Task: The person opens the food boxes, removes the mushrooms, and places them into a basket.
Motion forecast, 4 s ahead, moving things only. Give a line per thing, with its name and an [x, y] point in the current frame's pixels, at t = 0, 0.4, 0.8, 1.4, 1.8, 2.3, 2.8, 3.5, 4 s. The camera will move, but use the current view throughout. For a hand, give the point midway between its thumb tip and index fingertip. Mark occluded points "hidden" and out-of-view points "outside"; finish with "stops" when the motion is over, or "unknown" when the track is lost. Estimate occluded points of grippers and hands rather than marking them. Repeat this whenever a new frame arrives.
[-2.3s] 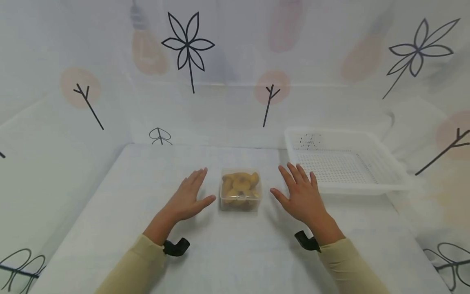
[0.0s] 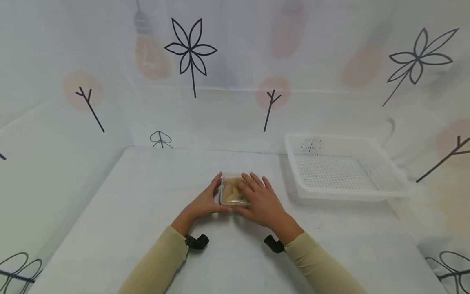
left hand: [233, 191] [234, 192] [234, 195] [235, 195] [235, 196] [236, 197] stops
right hand: [243, 195] [240, 197] [240, 200] [239, 201] [238, 203] [245, 206] [247, 198] [249, 171] [255, 156]

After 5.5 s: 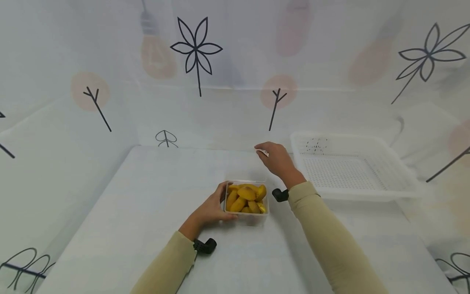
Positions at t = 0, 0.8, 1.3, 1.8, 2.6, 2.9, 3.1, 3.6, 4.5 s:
yellow mushroom: [243, 198] [243, 198] [243, 198] [243, 198] [241, 199] [242, 198] [242, 198] [241, 198] [250, 188]
right hand: [263, 151] [266, 158] [261, 170] [255, 181] [248, 193] [248, 194] [248, 194] [248, 193] [259, 183]

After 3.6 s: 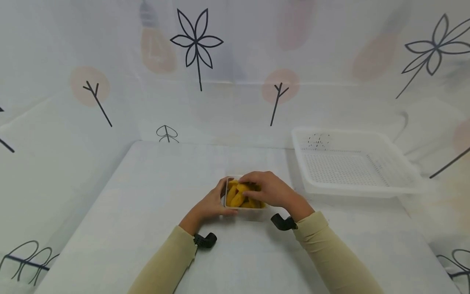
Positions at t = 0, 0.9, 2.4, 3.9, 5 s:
yellow mushroom: [242, 194] [251, 184] [291, 163] [327, 165] [327, 173]
right hand: [248, 189] [260, 179] [303, 159] [341, 159] [338, 168]

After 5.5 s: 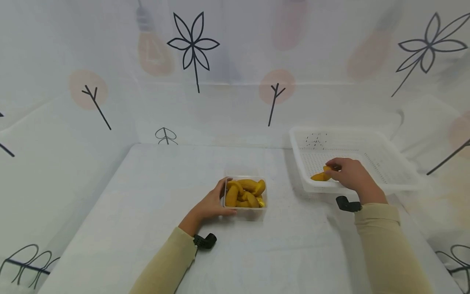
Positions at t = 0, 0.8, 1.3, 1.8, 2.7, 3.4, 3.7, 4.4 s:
right hand: [333, 171] [333, 171] [325, 167] [316, 168] [297, 174] [282, 182] [276, 185] [264, 193]

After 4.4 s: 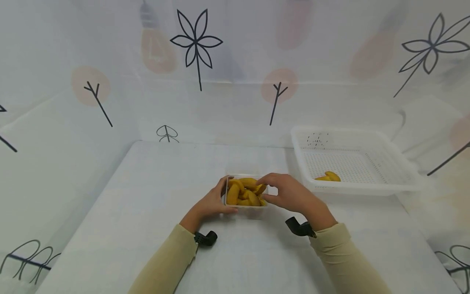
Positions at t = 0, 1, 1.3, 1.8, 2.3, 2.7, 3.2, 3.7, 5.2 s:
yellow mushroom: [250, 200] [250, 200] [249, 200] [249, 200] [249, 199] [249, 199] [249, 197] [252, 194] [283, 173]
right hand: [266, 192] [255, 198] [254, 199] [255, 201] [255, 201] [255, 200] [255, 195] [260, 190] [298, 169]

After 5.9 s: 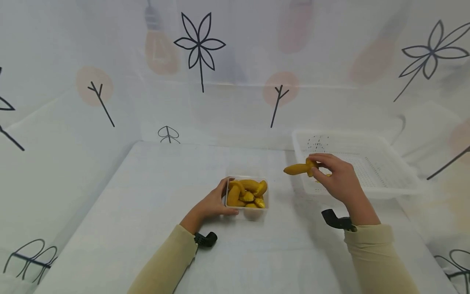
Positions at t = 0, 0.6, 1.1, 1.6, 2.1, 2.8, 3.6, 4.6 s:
yellow mushroom: [300, 168] [315, 166] [323, 167] [327, 172] [329, 177] [334, 182] hidden hidden
right hand: [318, 164] [334, 161] [343, 162] [345, 167] [345, 172] [343, 175] [331, 172] [303, 167]

